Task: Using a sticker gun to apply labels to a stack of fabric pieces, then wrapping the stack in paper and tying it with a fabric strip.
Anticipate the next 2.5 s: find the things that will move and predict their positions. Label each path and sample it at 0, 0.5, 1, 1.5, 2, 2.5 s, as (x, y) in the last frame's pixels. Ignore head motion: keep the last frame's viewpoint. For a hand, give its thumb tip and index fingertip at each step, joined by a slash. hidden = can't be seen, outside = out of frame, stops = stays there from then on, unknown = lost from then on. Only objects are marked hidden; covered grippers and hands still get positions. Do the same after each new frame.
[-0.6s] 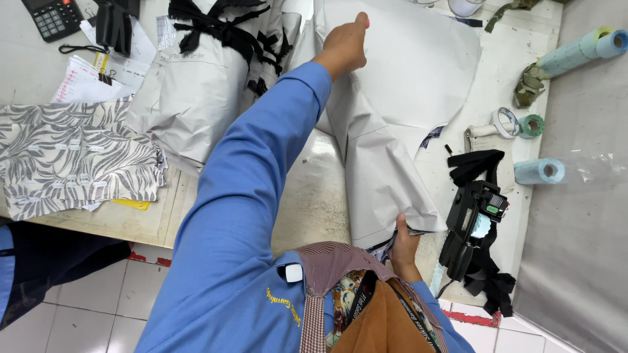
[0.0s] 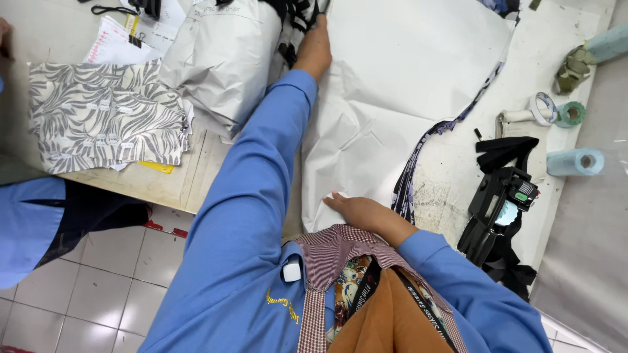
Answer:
paper-covered stack of dark patterned fabric pieces: (390, 98) (384, 78) stops
small white paper ticket: hidden hidden (307, 92) (334, 134) (440, 183) (426, 212)
left hand: (323, 47)/(328, 19) (319, 45)/(327, 40) (316, 101)/(328, 97) (324, 146)/(301, 125) (324, 216)/(321, 193) (361, 245)/(370, 233)
right hand: (362, 221)/(327, 202) (341, 59)/(345, 36) (342, 63)/(351, 36) (354, 132)/(349, 120) (439, 186)/(445, 186) (431, 209)/(432, 207)

